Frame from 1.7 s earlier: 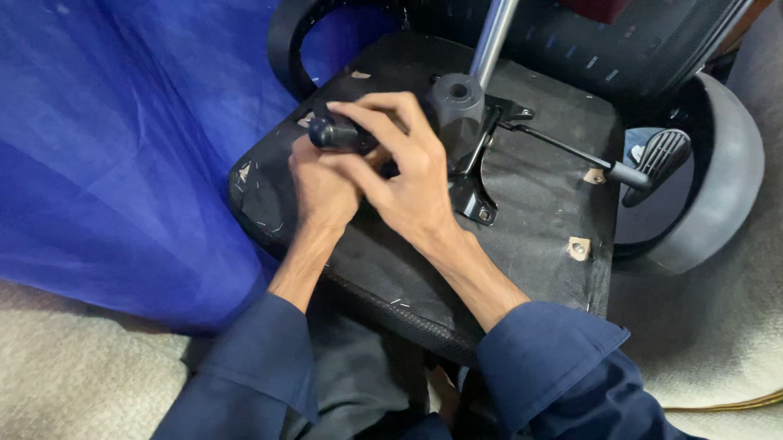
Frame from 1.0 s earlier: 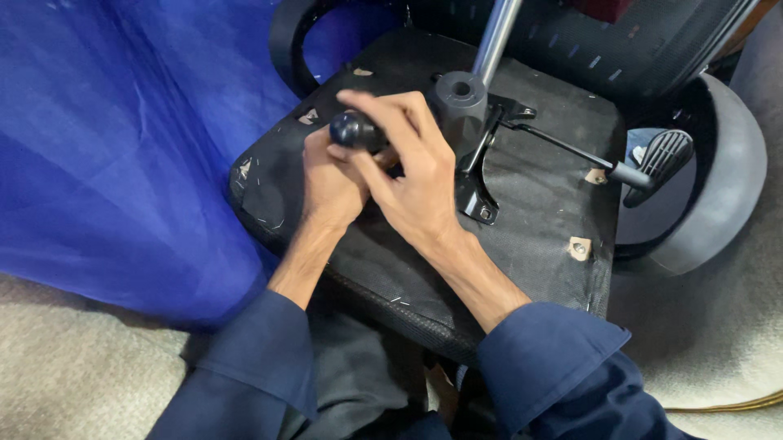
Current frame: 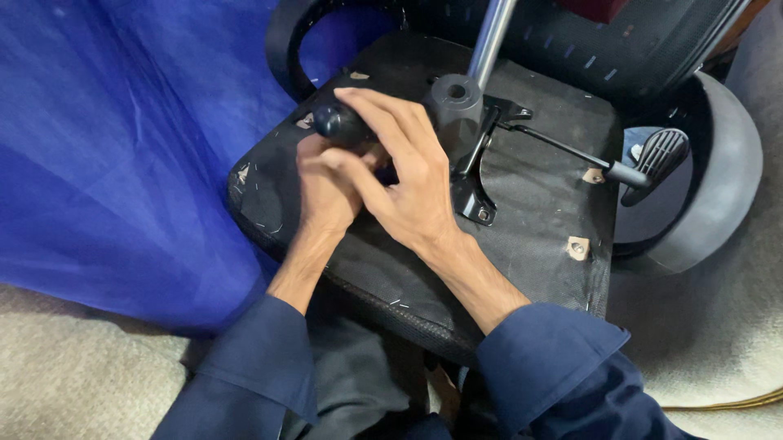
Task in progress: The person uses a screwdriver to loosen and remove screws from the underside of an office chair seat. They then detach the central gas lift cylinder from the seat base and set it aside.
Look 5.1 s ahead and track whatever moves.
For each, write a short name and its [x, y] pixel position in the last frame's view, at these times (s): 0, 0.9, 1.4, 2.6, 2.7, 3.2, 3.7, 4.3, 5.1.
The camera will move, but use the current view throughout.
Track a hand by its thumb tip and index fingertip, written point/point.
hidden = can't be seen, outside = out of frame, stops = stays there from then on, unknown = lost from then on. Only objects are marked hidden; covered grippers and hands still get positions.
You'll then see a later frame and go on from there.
black-handled screwdriver: [344, 125] [353, 116] [359, 115] [342, 115] [337, 125] [346, 117] [342, 130] [347, 109] [346, 135]
left hand: [380, 143]/[374, 138] [383, 144]/[380, 145] [389, 141]/[381, 147] [372, 137]/[371, 141] [376, 140]/[374, 135] [371, 142]/[371, 151] [380, 144]/[378, 136] [368, 144]/[363, 150] [379, 146]/[368, 141]
right hand: [333, 163]/[349, 103] [351, 142]/[367, 83] [349, 140]/[364, 92] [344, 143]/[350, 93] [330, 161]/[344, 99] [352, 139]/[356, 93] [323, 168]/[350, 102] [351, 132]/[354, 87] [330, 160]/[342, 103]

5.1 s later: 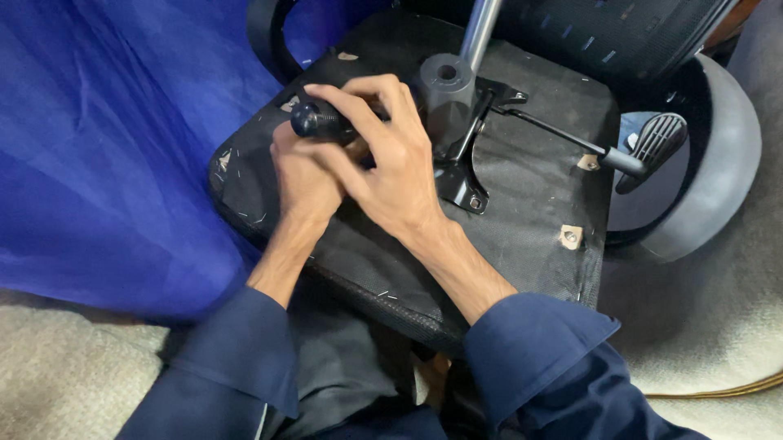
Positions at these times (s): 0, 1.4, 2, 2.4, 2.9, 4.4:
black-handled screwdriver: [325, 122] [323, 125] [323, 133] [317, 116] [315, 104] [319, 104]
left hand: [362, 134]/[351, 129] [364, 135]/[350, 132] [362, 132]/[347, 123] [359, 130]/[347, 111] [359, 130]/[352, 141] [363, 134]/[360, 137]
right hand: [307, 150]/[317, 87] [309, 145]/[313, 82] [302, 162]/[319, 110] [297, 149]/[307, 72] [313, 131]/[311, 73] [317, 129]/[318, 73]

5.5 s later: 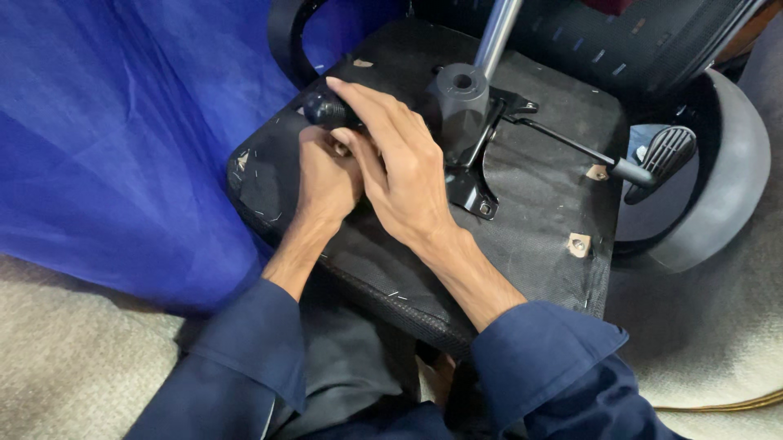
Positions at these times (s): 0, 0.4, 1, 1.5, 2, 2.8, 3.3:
black-handled screwdriver: [333, 112] [334, 125] [333, 130] [343, 144] [331, 138] [341, 128] [341, 122]
left hand: [371, 137]/[368, 151] [373, 140]/[360, 136] [374, 142]/[366, 131] [383, 141]/[373, 129] [382, 139]/[368, 113] [388, 137]/[386, 122] [383, 138]/[381, 114]
right hand: [335, 136]/[335, 87] [326, 147]/[332, 89] [325, 154]/[341, 95] [326, 169]/[336, 116] [327, 160]/[331, 104] [336, 149]/[343, 102] [344, 143]/[347, 97]

